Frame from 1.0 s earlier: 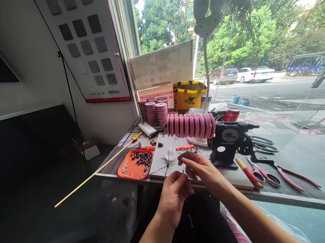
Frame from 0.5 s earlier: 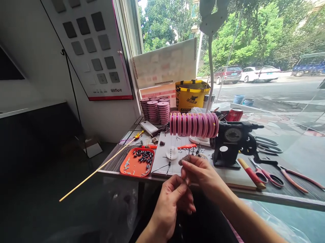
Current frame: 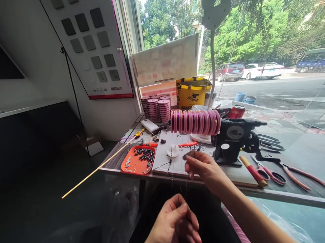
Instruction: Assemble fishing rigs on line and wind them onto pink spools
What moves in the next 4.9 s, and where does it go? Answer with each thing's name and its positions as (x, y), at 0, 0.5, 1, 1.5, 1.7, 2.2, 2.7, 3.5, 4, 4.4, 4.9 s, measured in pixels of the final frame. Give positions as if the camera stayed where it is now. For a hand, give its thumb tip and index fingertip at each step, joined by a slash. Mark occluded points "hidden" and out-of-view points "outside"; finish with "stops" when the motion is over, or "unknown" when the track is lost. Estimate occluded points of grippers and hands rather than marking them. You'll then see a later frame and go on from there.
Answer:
small grey-brown wiping pad: (186, 156) (188, 155) (189, 154) (190, 154) (190, 154) (190, 154) (190, 154) (188, 161) (188, 161) (187, 164) (189, 172)
fishing line rig with black beads: (185, 196) (184, 205) (184, 204) (185, 204) (184, 204) (184, 204) (184, 203) (190, 173) (189, 178) (188, 185) (188, 198)
left hand: (188, 199)/(185, 210) (185, 209)/(186, 218) (185, 211)/(187, 221) (185, 213)/(186, 223) (185, 214)/(185, 223) (182, 210)/(183, 220) (183, 214)/(184, 223) (191, 168)/(191, 166) (191, 166)/(193, 168) (189, 177)/(188, 182) (189, 201)/(187, 208)
right hand: (186, 156)/(188, 163) (187, 156)/(190, 162) (188, 155)/(189, 160) (189, 154)/(189, 159) (189, 154)/(189, 159) (189, 154)/(191, 159) (190, 154)/(191, 159) (189, 160)/(191, 167) (189, 162)/(191, 169) (186, 164)/(191, 171) (185, 177)/(192, 185)

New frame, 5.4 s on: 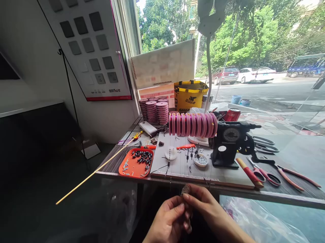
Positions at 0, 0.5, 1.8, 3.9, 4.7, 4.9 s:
small grey-brown wiping pad: (185, 192) hidden (195, 157) (195, 155) (189, 161) (190, 159)
fishing line rig with black beads: (187, 157) (187, 161) (191, 198) (192, 205) (191, 169) (193, 181)
left hand: (187, 203)/(188, 207) (185, 196)/(182, 185) (187, 207)/(191, 222) (192, 239)/(199, 226) (194, 171)/(193, 180) (195, 181)/(194, 191)
right hand: (184, 196)/(185, 204) (188, 153)/(185, 148) (193, 158)/(195, 164) (194, 156)/(195, 161) (190, 161)/(190, 167) (191, 160)/(191, 166)

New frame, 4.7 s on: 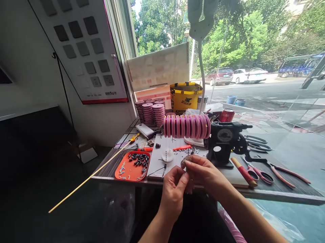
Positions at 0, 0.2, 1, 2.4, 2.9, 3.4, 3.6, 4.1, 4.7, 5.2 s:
small grey-brown wiping pad: (184, 163) (185, 161) (185, 161) (186, 160) (187, 160) (187, 161) (187, 161) (187, 162) (185, 193) (186, 185)
fishing line rig with black beads: (185, 172) (187, 184) (186, 213) (183, 211) (183, 211) (189, 174) (189, 174) (189, 187) (185, 204) (186, 200)
left hand: (189, 173)/(189, 182) (190, 184)/(190, 193) (184, 205)/(182, 217) (183, 216)/(183, 229) (183, 217)/(183, 231) (190, 170)/(191, 165) (193, 164)/(196, 166) (189, 184)/(189, 189) (188, 204)/(190, 207) (189, 200)/(188, 205)
right hand: (185, 163)/(185, 169) (186, 163)/(186, 168) (186, 161)/(187, 166) (187, 161)/(187, 165) (188, 160)/(188, 165) (188, 161)/(188, 165) (188, 161)/(191, 168) (186, 162)/(192, 168) (184, 196)/(188, 205) (188, 184)/(187, 188)

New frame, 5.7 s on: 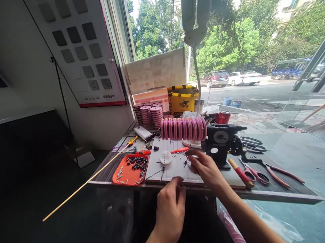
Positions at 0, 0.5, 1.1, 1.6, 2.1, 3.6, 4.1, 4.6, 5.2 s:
small grey-brown wiping pad: (186, 174) (189, 161) (190, 160) (185, 167) (186, 208) (191, 212) (190, 207) (190, 184) (190, 157)
fishing line rig with black beads: (185, 163) (190, 175) (187, 196) (185, 211) (185, 213) (189, 215) (191, 173) (195, 176) (188, 176)
left hand: (186, 188)/(187, 180) (192, 176)/(196, 186) (189, 203)/(193, 214) (190, 220)/(193, 203) (190, 223)/(188, 196) (194, 226)/(192, 197) (192, 164)/(193, 170) (196, 168)/(194, 175) (192, 177)/(191, 185)
right hand: (187, 156)/(184, 156) (189, 161)/(189, 167) (189, 162)/(190, 167) (188, 175)/(184, 173) (186, 215)/(185, 221) (194, 221)/(189, 225) (191, 213)/(196, 218) (197, 181)/(194, 180) (187, 161)/(188, 164)

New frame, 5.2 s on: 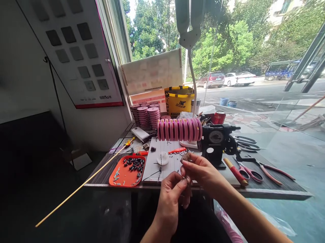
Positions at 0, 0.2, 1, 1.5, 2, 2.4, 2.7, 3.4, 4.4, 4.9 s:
fishing line rig with black beads: (183, 177) (183, 180) (184, 200) (184, 205) (184, 203) stops
left hand: (187, 178)/(187, 186) (187, 181)/(188, 189) (186, 199)/(182, 208) (186, 202)/(183, 214) (184, 206)/(186, 212) (186, 210)/(185, 218) (182, 208)/(182, 213) (182, 206)/(179, 216) (183, 209)/(184, 219) (183, 212)/(183, 223)

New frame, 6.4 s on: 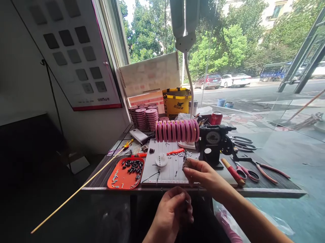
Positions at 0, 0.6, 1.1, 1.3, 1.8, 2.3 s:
small grey-brown wiping pad: (186, 164) (184, 182) (188, 171) (190, 167) (193, 156) (189, 160)
fishing line rig with black beads: hidden (185, 159) (185, 161) (188, 161) (191, 164) (186, 181)
left hand: (188, 194)/(186, 198) (187, 193)/(186, 195) (189, 189)/(184, 183) (187, 189)/(180, 176) (196, 167)/(203, 177) (193, 191)/(195, 205)
right hand: (184, 168)/(191, 176) (182, 187)/(183, 192) (184, 157)/(182, 148) (188, 153)/(184, 154) (193, 157)/(193, 160) (188, 161)/(190, 167)

